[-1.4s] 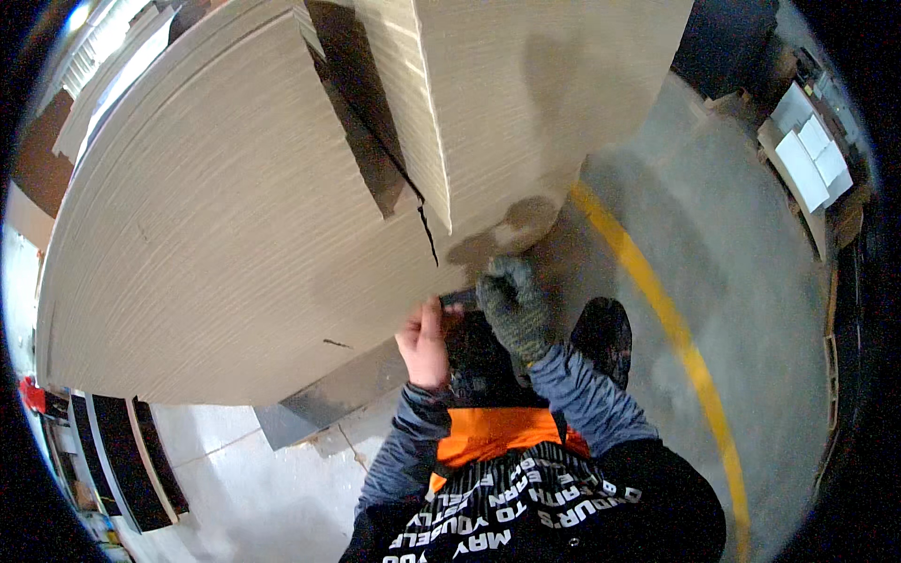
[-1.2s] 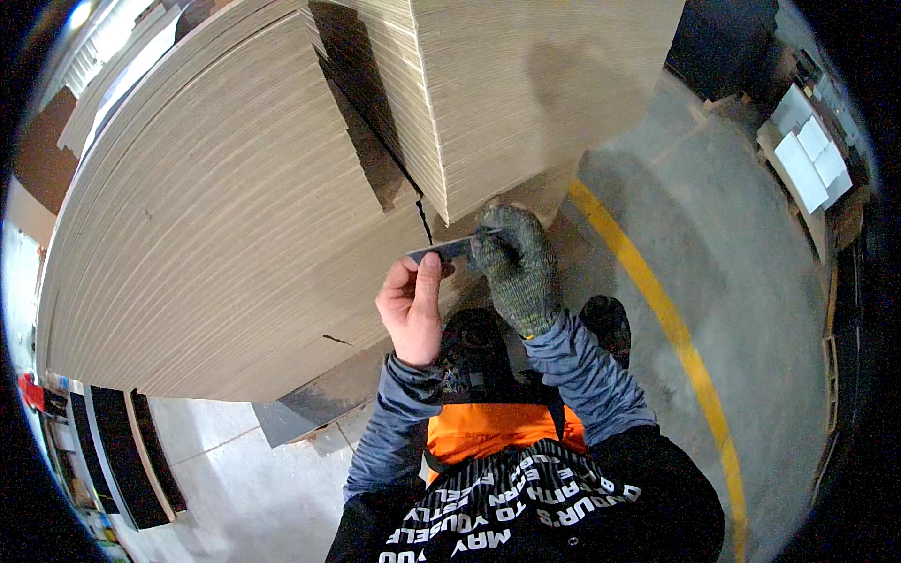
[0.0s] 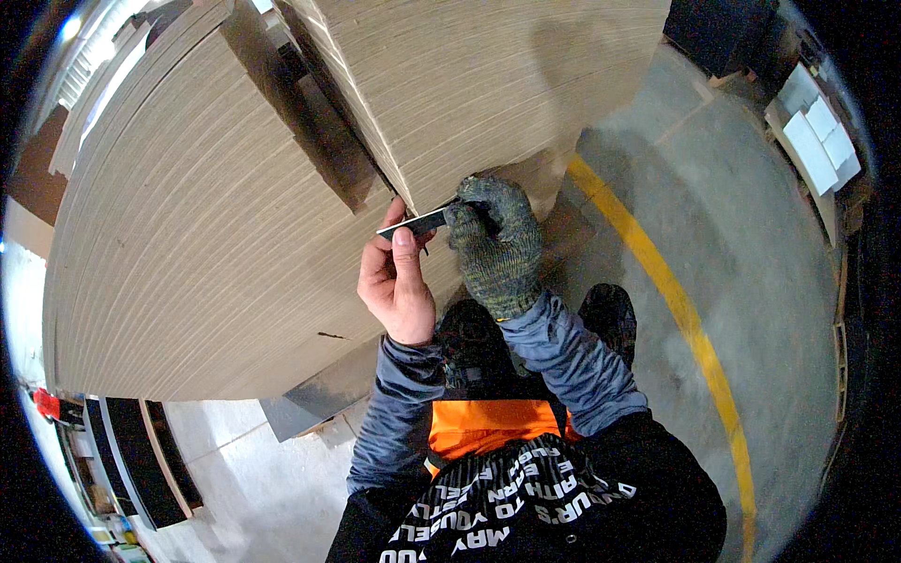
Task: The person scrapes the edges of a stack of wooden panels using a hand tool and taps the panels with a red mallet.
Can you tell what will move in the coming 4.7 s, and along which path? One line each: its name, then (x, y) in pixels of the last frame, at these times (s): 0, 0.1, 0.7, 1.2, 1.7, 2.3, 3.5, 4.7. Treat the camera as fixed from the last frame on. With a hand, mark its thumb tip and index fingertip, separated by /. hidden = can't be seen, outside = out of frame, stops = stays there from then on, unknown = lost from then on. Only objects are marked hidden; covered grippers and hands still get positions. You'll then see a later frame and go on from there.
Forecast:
flat dark metal scraper blade: (424, 221) (424, 221) (425, 218) (404, 198) (461, 263) (489, 266) (451, 335) (422, 278)
red mallet: outside outside outside outside outside outside outside (533, 285)
left hand: (399, 234)/(414, 236) (399, 233)/(414, 237) (401, 227)/(412, 231) (380, 217)/(396, 222) (389, 317)/(395, 338) outside (432, 321)/(446, 318) (431, 289)/(420, 284)
right hand: (456, 213)/(468, 189) (457, 211)/(468, 191) (460, 210)/(472, 186) (441, 201)/(458, 177) (477, 283)/(485, 257) (512, 280)/(514, 270) unknown

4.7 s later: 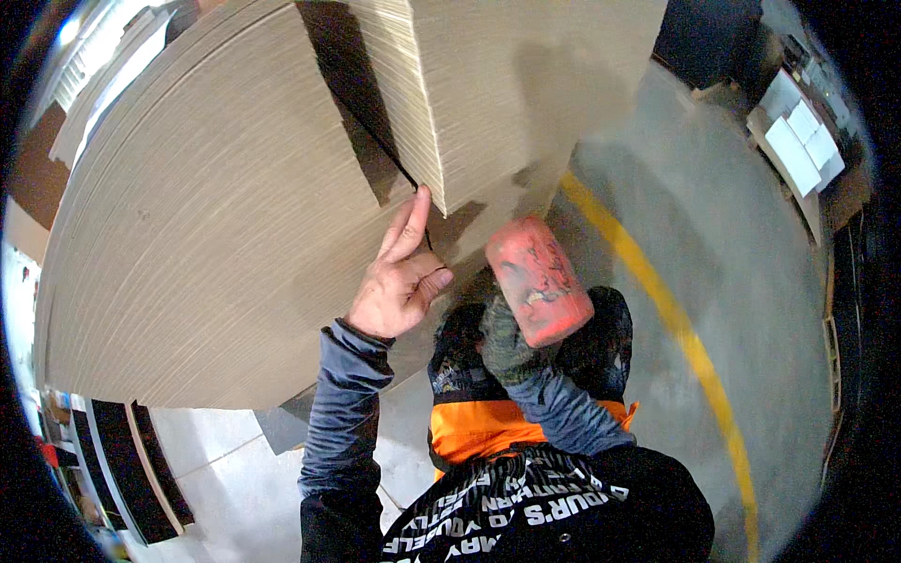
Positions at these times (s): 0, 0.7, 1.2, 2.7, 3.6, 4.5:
flat dark metal scraper blade: (438, 270) (444, 272) (295, 330) (190, 274) (193, 275) (197, 279)
red mallet: (538, 281) (522, 248) (465, 295) (492, 299) (539, 235) (704, 79)
left hand: (447, 280)/(436, 275) (451, 278)/(440, 279) (283, 312)/(288, 316) (149, 250)/(169, 248) (149, 249)/(170, 251) (163, 255)/(177, 253)
right hand: (491, 307)/(493, 282) (487, 296)/(488, 266) (482, 332)/(486, 296) (487, 270)/(496, 279) (477, 256)/(485, 236) (593, 4)/outside

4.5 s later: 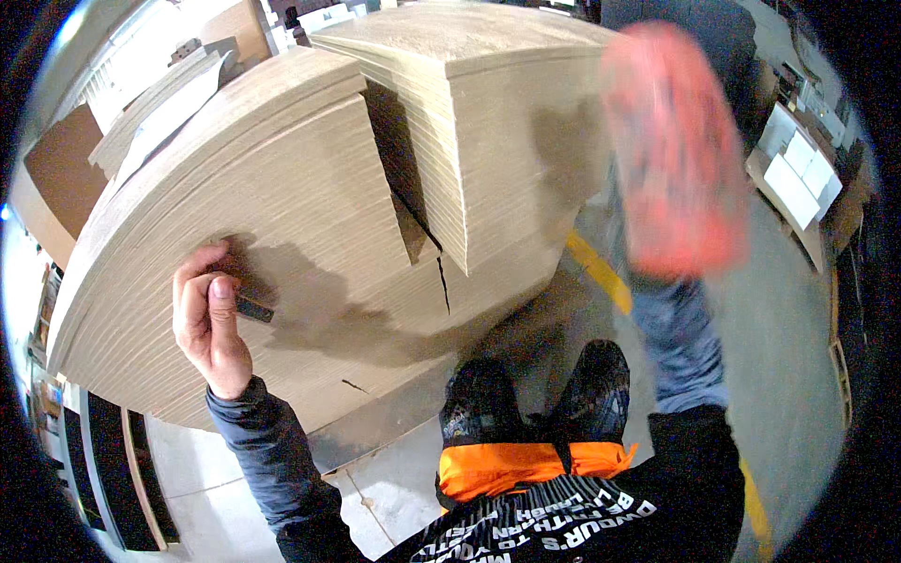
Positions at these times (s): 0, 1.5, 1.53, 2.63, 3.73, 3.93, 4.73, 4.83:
flat dark metal scraper blade: (248, 307) (471, 234) (470, 224) (463, 250) (476, 290) (464, 259) (472, 266) (483, 276)
red mallet: (673, 152) (488, 9) stops
left hand: (219, 281)/(230, 282) (431, 226)/(456, 247) (429, 216)/(455, 238) (432, 234)/(454, 267) (447, 272)/(465, 300) (437, 248)/(457, 281) (445, 263)/(470, 286) (454, 276)/(475, 296)
right hand: (586, 98)/(593, 59) (504, 237)/(505, 214) (502, 228)/(505, 205) (489, 267)/(484, 247) (500, 284)/(499, 281) (492, 264)/(495, 267) (501, 260)/(502, 256) (500, 272)/(501, 267)

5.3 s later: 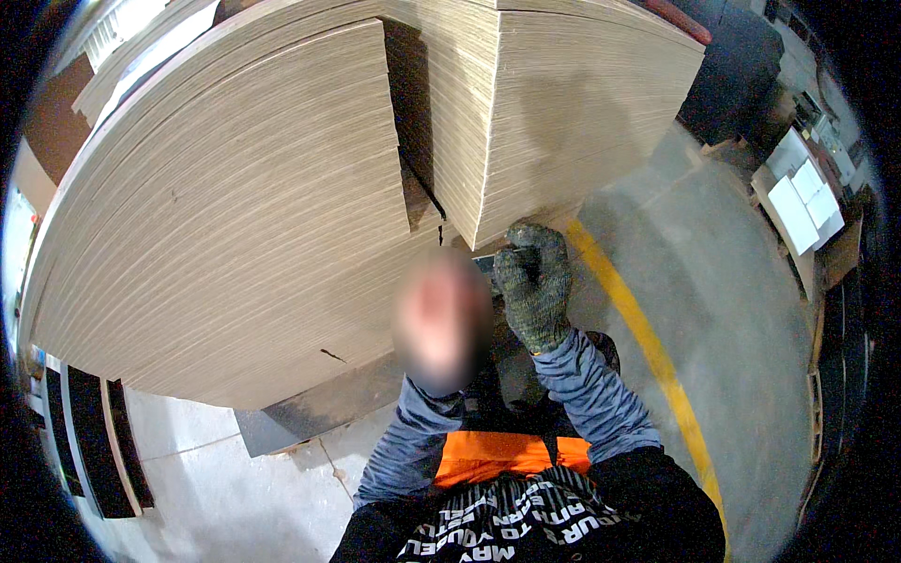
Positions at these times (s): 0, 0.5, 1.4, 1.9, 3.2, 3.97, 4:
flat dark metal scraper blade: (483, 263) (481, 253) (469, 255) stops
left hand: (449, 272)/(466, 288) (459, 270)/(465, 260) (449, 259)/(457, 258) (446, 252)/(452, 258) (450, 258)/(454, 272) stops

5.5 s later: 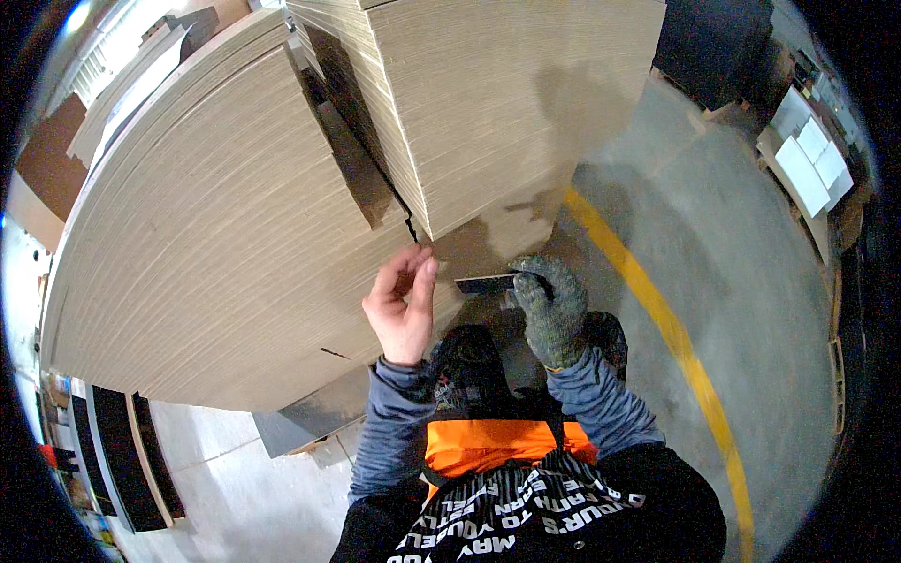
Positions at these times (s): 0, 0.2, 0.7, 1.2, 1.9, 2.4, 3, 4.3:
flat dark metal scraper blade: (490, 283) (467, 279) (476, 265) (446, 253) (449, 245) (451, 240) (460, 247) (459, 185)
left hand: (425, 260)/(418, 247) (423, 278)/(430, 270) (363, 192)/(336, 193) outside/(347, 6) outside outside/(358, 9) outside outside
right hand: (518, 279)/(517, 267) (502, 275)/(500, 260) (496, 277)/(489, 245) (475, 264)/(483, 246) (509, 194)/(498, 173) (500, 185)/(507, 165) (488, 280)/(481, 252) (510, 193)/(517, 169)

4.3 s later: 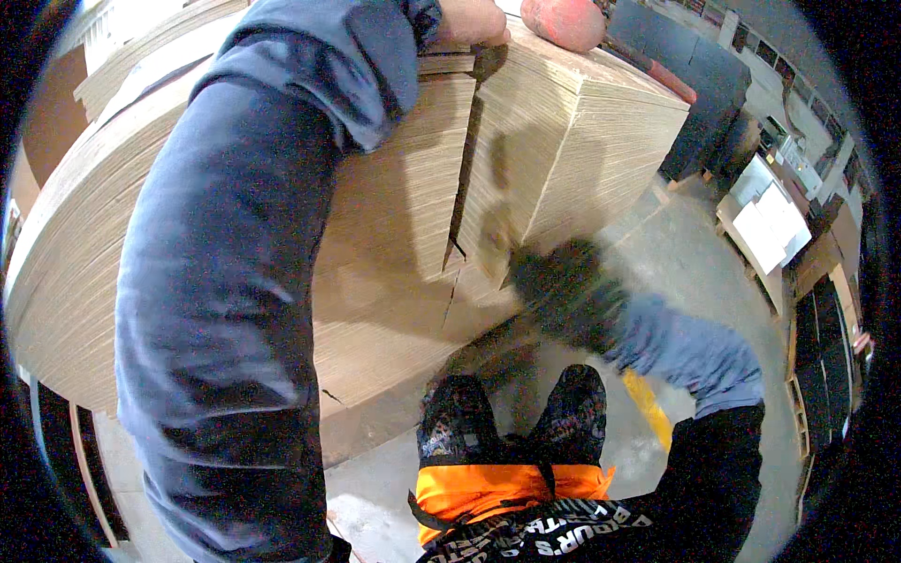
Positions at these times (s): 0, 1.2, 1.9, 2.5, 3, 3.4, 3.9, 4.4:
flat dark metal scraper blade: (510, 242) outside (623, 63) (623, 60) (656, 70) (675, 78) stops
left hand: (523, 38)/(493, 41) (508, 69)/(481, 50) (523, 101)/(472, 45) (525, 107)/(474, 48) (528, 102)/(479, 49) (525, 103)/(469, 45) (507, 105)/(467, 45) (516, 107)/(467, 46)
right hand: (556, 255)/(563, 235) (645, 63)/(645, 59) (637, 92)/(632, 83) (631, 94)/(631, 86) (595, 115)/(604, 81) (673, 98)/(678, 95) (672, 105)/(676, 101) (679, 98)/(677, 99)

